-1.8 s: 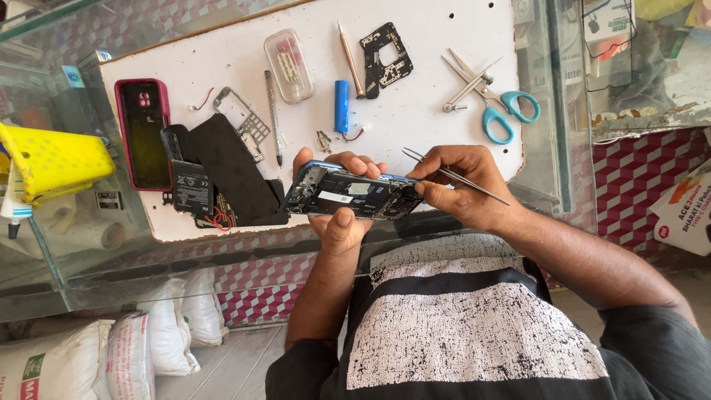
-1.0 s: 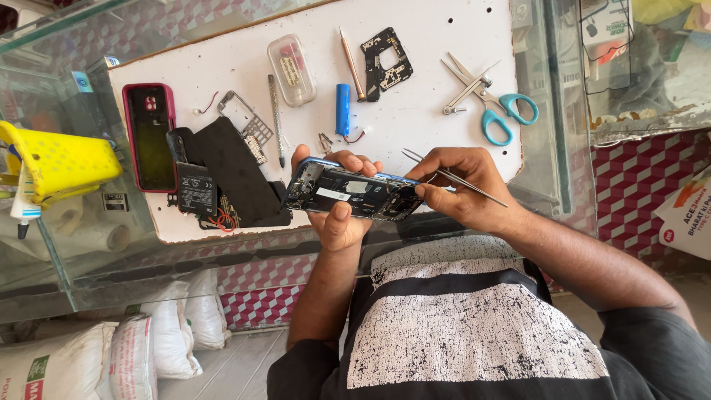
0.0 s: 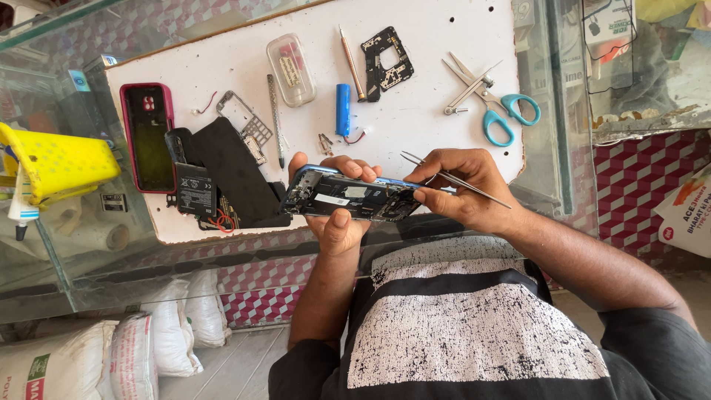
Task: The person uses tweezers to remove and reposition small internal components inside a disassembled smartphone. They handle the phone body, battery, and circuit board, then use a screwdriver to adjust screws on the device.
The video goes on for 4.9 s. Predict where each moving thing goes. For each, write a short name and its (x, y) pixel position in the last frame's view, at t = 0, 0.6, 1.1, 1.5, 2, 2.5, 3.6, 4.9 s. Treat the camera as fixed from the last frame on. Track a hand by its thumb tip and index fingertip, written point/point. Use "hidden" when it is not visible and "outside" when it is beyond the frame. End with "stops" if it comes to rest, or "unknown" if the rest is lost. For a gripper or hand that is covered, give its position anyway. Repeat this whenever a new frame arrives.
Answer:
blue smartphone with open back: (353, 196) (352, 193) (352, 192) (352, 186) (352, 187) (354, 187) (358, 194) (332, 218)
metal tweezers: (457, 180) (455, 180) (454, 180) (454, 178) (454, 178) (454, 176) (450, 182) (427, 241)
left hand: (343, 212)/(300, 153) (344, 212)/(301, 153) (340, 206)/(298, 146) (335, 199)/(299, 139) (335, 199)/(298, 139) (341, 201)/(300, 141) (342, 203)/(316, 153) (287, 229)/(301, 197)
right hand: (418, 196)/(410, 187) (417, 191)/(410, 184) (417, 190)/(411, 184) (421, 188)/(410, 184) (420, 188)/(412, 184) (421, 187)/(410, 181) (418, 194)/(414, 187) (389, 246)/(391, 229)

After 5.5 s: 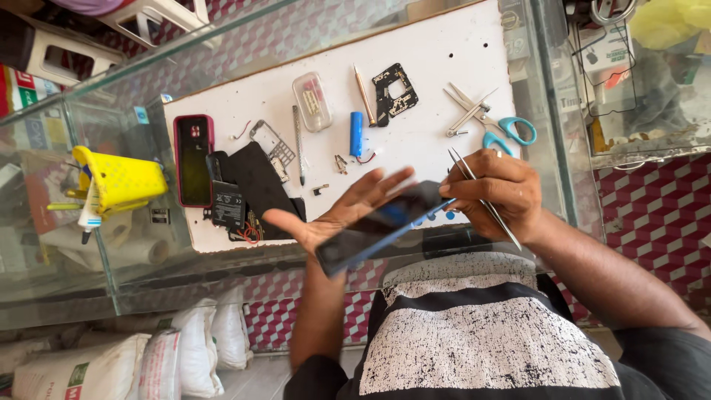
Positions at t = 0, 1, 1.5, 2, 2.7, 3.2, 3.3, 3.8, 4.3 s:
blue smartphone with open back: (383, 226) (393, 219) (385, 220) (367, 231) (358, 229) (359, 230) (359, 230) (387, 205) (386, 214)
metal tweezers: (485, 200) (462, 177) (459, 185) (445, 199) (439, 200) (441, 200) (441, 200) (498, 173) (491, 189)
left hand: (267, 214)/(379, 177) (400, 244)/(391, 175) (390, 248)/(386, 177) (370, 259)/(372, 189) (366, 254)/(367, 189) (365, 253)/(369, 195) (363, 253)/(369, 195) (400, 230)/(379, 156) (397, 237)/(381, 165)
right hand: (443, 196)/(446, 189) (424, 188)/(427, 158) (420, 198)/(425, 167) (409, 211)/(411, 184) (405, 211)/(407, 188) (406, 211)/(407, 187) (406, 211)/(407, 187) (463, 159)/(447, 132) (446, 197)/(460, 180)

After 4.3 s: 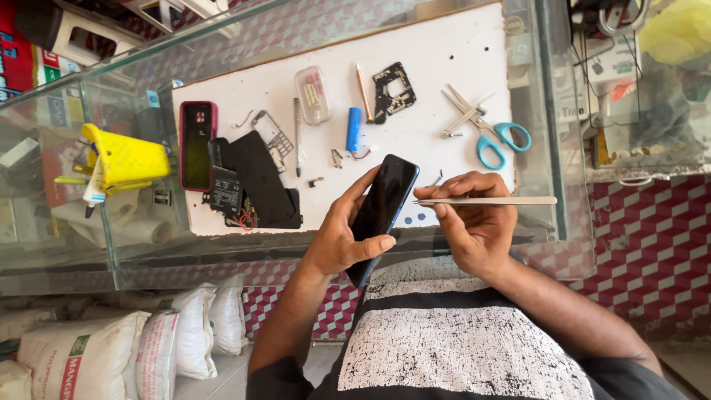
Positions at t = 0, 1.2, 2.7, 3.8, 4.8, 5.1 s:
blue smartphone with open back: (381, 218) (381, 220) (382, 218) (381, 216) (345, 197) (342, 196)
metal tweezers: (485, 201) (473, 213) (476, 233) (481, 239) (444, 157) (447, 151)
left hand: (389, 241)/(381, 169) (390, 241)/(385, 176) (384, 246)/(388, 173) (387, 243)/(381, 170) (345, 220)/(343, 154) (343, 222)/(343, 153)
right hand: (440, 205)/(455, 190) (425, 212)/(437, 204) (429, 223)/(442, 217) (435, 223)/(442, 218) (458, 175)/(465, 158) (454, 185)/(447, 179)

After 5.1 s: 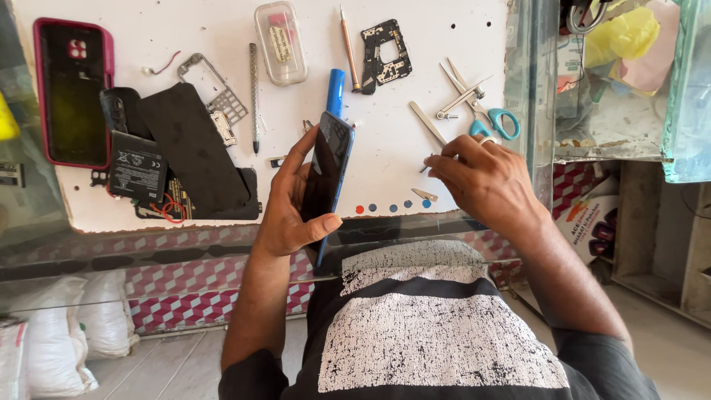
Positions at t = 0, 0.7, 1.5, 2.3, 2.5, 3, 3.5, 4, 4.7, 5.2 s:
blue smartphone with open back: (327, 186) (324, 190) (327, 195) (324, 196) (325, 200) (389, 200) (396, 195) stops
tiny dark phone component strip: (424, 168) (447, 169) (454, 154) (445, 164) (446, 165) (458, 151) (438, 186) (428, 182) (432, 178) (434, 180)
left hand: (336, 220)/(319, 128) (333, 224)/(316, 132) (339, 223)/(316, 135) (339, 222)/(313, 136) (334, 226)/(321, 139) (405, 231)/(381, 136) (417, 226)/(384, 128) (426, 225)/(381, 127) (433, 226)/(376, 129) (429, 226)/(374, 133)
right hand: (439, 172)/(433, 165) (449, 168)/(457, 168) (467, 154)/(461, 145) (457, 163)/(450, 155) (459, 162)/(454, 155) (465, 155)/(463, 143) (450, 176)/(450, 169) (440, 180)/(437, 168) (435, 183)/(439, 171) (432, 185)/(441, 173)

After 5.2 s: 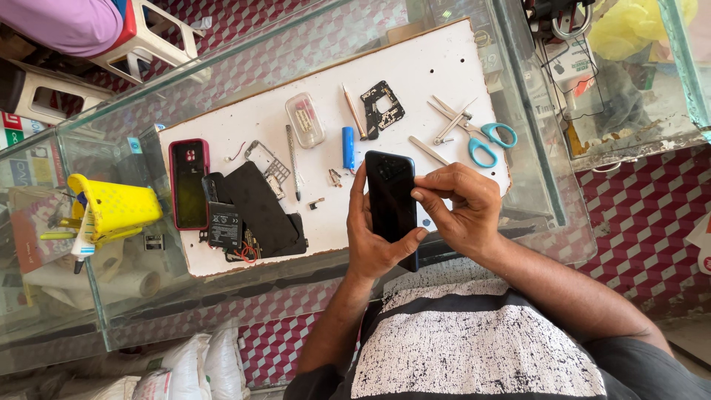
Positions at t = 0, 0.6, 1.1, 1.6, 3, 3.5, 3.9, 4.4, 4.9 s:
blue smartphone with open back: (392, 208) (394, 210) (401, 212) (403, 213) (400, 219) (398, 227) (401, 242) (373, 217) (378, 210)
left hand: (423, 229)/(366, 162) (417, 232)/(373, 162) (426, 234)/(380, 162) (428, 235)/(383, 163) (407, 238)/(398, 172) (389, 237)/(422, 187) (402, 238)/(430, 198) (338, 224)/(397, 174) (351, 227)/(390, 186)
right hand: (415, 193)/(419, 181) (424, 183)/(416, 152) (424, 185)/(417, 158) (426, 185)/(419, 158) (415, 194)/(414, 158) (428, 197)/(427, 174) (445, 203)/(432, 195) (442, 164)/(439, 152) (420, 209)/(409, 189)

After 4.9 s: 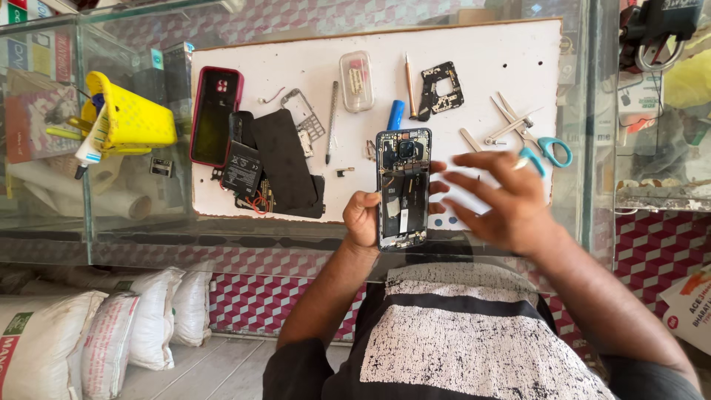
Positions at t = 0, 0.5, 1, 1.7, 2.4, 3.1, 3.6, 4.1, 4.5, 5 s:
blue smartphone with open back: (403, 189) (411, 191) (411, 191) (390, 178) (389, 178) (395, 184) (382, 176) (351, 204) (348, 216) (402, 187)
left hand: (373, 198)/(420, 168) (374, 194)/(425, 180) (370, 189)/(430, 181) (332, 173)/(407, 138) (328, 173)/(405, 137) (338, 185)/(419, 159) (327, 172)/(396, 135) (298, 207)/(354, 164) (302, 233)/(352, 180) (356, 198)/(421, 141)
right hand: (451, 198)/(448, 174) (413, 224)/(411, 173) (409, 223)/(410, 171) (456, 169)/(464, 135) (452, 178)/(450, 160) (456, 177)/(453, 157) (455, 176)/(451, 157) (422, 196)/(419, 175) (409, 202)/(404, 183) (463, 181)/(459, 159)

